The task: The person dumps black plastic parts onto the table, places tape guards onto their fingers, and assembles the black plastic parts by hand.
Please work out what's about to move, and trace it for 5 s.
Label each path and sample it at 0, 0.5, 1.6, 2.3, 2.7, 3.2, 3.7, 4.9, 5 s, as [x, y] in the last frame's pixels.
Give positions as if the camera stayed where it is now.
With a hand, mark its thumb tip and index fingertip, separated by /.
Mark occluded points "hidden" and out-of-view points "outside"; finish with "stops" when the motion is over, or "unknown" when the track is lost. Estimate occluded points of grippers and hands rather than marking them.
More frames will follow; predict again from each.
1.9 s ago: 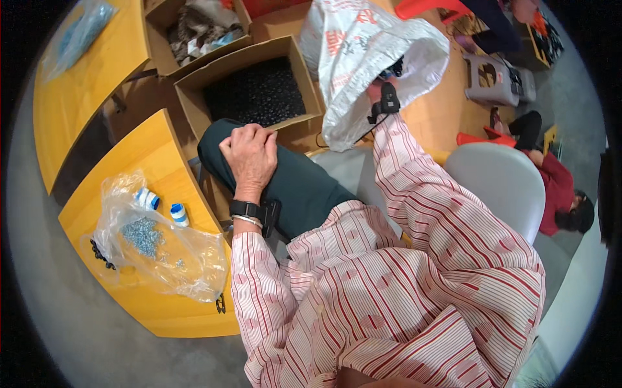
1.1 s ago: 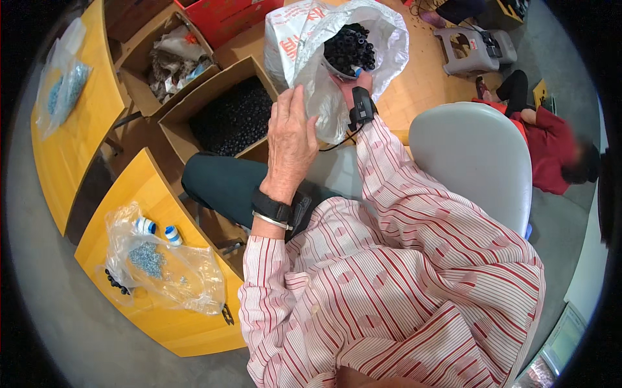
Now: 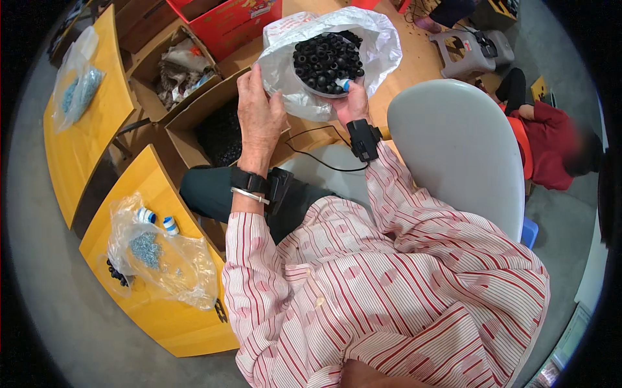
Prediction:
clear plastic bowl: [328, 68] [310, 81] [247, 128] [196, 224] [163, 226] [153, 233] [148, 237] [136, 264] [136, 268]
white woven sack: [328, 62] [314, 65] [398, 96] stops
bunch of black plastic parts: [328, 63] [311, 76] [254, 114] [193, 210] [161, 215] [154, 224] [154, 229] [166, 270] [166, 270]
left hand: [276, 95]/[258, 65] [256, 94]/[237, 71] [228, 213]/[224, 202] [196, 293]/[188, 286] unknown
right hand: [341, 79]/[347, 59] [325, 96]/[331, 69] [277, 130]/[259, 98] [201, 217]/[183, 202] [166, 218]/[152, 208] [155, 224]/[140, 214] [149, 230]/[130, 218] [145, 250]/[118, 259] [144, 253]/[118, 265]

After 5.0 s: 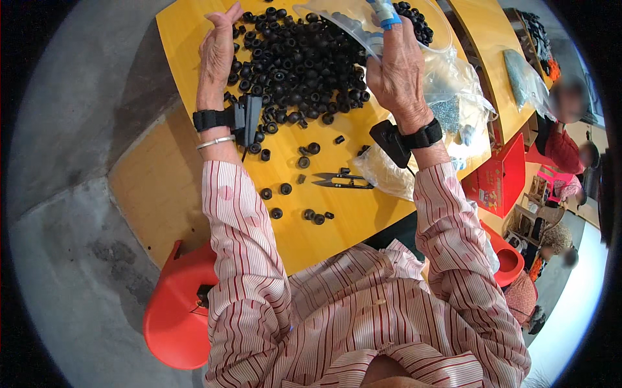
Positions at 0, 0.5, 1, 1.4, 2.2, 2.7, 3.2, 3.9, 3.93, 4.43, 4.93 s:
clear plastic bowl: [348, 21] [382, 20] [381, 18] outside outside [295, 15] outside [321, 2] [320, 6] outside [478, 113]
right hand: [386, 52]/outside [399, 45]/outside [413, 37]/outside outside outside [335, 4]/outside outside [364, 8]/outside [362, 10]/outside outside [514, 139]/[498, 106]

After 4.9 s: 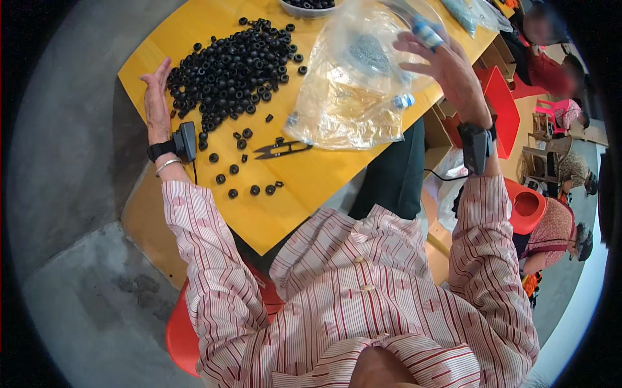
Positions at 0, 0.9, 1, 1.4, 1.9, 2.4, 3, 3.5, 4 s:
clear plastic bowl: [389, 39] [452, 97] [459, 105] hidden hidden hidden hidden [394, 58] outside
left hand: [143, 77]/[163, 60] [129, 109]/[141, 96] [151, 118]/[163, 101] [179, 149]/[186, 128] [183, 168]/[187, 146] [350, 174]/[360, 151] [401, 158]/[406, 146] [378, 192]/[384, 177] [330, 211]/[333, 194]

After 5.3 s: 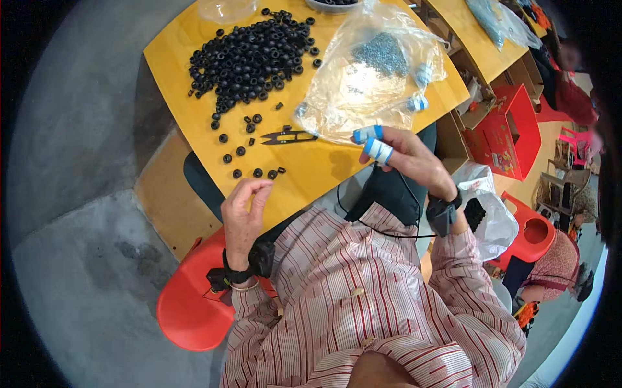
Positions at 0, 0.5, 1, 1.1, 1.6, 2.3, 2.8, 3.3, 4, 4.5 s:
round black plastic cap: [272, 175] [272, 175] [272, 175] [274, 168] [276, 166] [310, 174] [331, 164] [334, 166] [335, 165] [324, 168]
left hand: [268, 189]/[267, 187] [243, 175]/[241, 170] [279, 173]/[271, 159] [280, 174]/[273, 159] [277, 171]/[276, 160] [305, 176]/[305, 168] [331, 168]/[327, 159] [336, 172]/[331, 162] [337, 171]/[332, 162] [332, 178]/[315, 161]
right hand: [368, 147]/[356, 142] [356, 166]/[349, 153] [357, 175]/[347, 158] [356, 171]/[346, 154] [363, 163]/[354, 148] [375, 150]/[369, 134] [408, 92]/[411, 79] [391, 76]/[387, 64] [384, 78]/[383, 68] [360, 162]/[354, 125]

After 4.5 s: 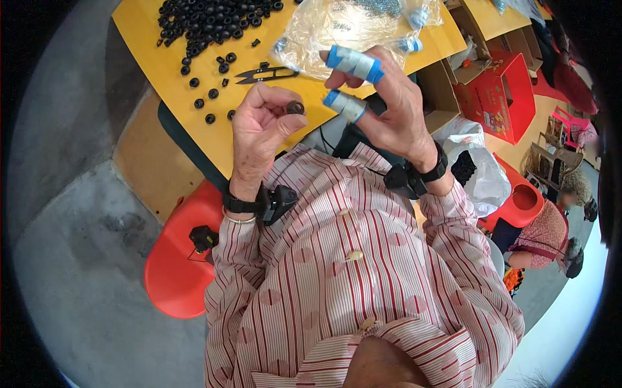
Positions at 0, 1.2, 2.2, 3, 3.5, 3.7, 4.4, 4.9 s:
round black plastic cap: [294, 109] [287, 98] [303, 107] [306, 118] [293, 130] [273, 130] [258, 125] [254, 111]
left hand: [305, 121]/[286, 104] [293, 103]/[284, 92] [310, 119]/[297, 103] [298, 120]/[308, 111] [285, 129]/[291, 125] [268, 133]/[276, 127] [250, 127]/[259, 122] [248, 115]/[255, 108]
right hand: [337, 101]/[327, 57] [323, 118]/[309, 86] [334, 114]/[316, 84] [333, 125]/[307, 100] [312, 114]/[288, 91] [296, 45]/[280, 33] [288, 39]/[271, 29] [289, 44]/[282, 37]

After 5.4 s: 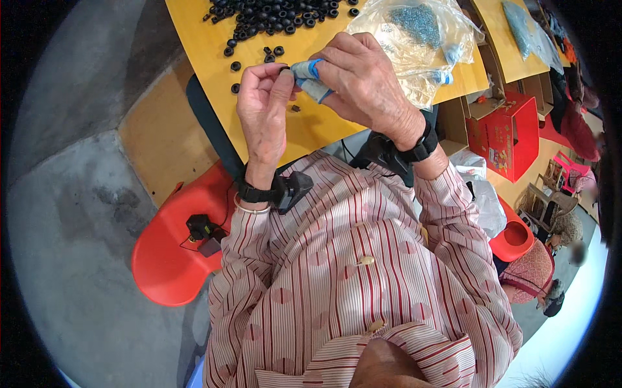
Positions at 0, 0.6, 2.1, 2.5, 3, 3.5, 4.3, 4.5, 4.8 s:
round black plastic cap: [286, 71] [289, 71] [335, 97] [336, 101] [336, 102] [334, 99] [356, 101] [356, 102] hidden
left hand: [285, 74]/[281, 68] [285, 72]/[281, 66] [335, 105]/[335, 86] [333, 106]/[335, 92] [337, 106]/[340, 94] [336, 105]/[337, 96] [348, 105]/[355, 95] [343, 100]/[347, 94] [359, 115]/[344, 67]
right hand: [326, 92]/[322, 76] [325, 98]/[329, 81] [364, 104]/[361, 87] [362, 110]/[363, 91] [359, 111]/[359, 93] [360, 113]/[363, 89] [365, 123]/[365, 95] [364, 119]/[368, 91] [358, 123]/[374, 95]

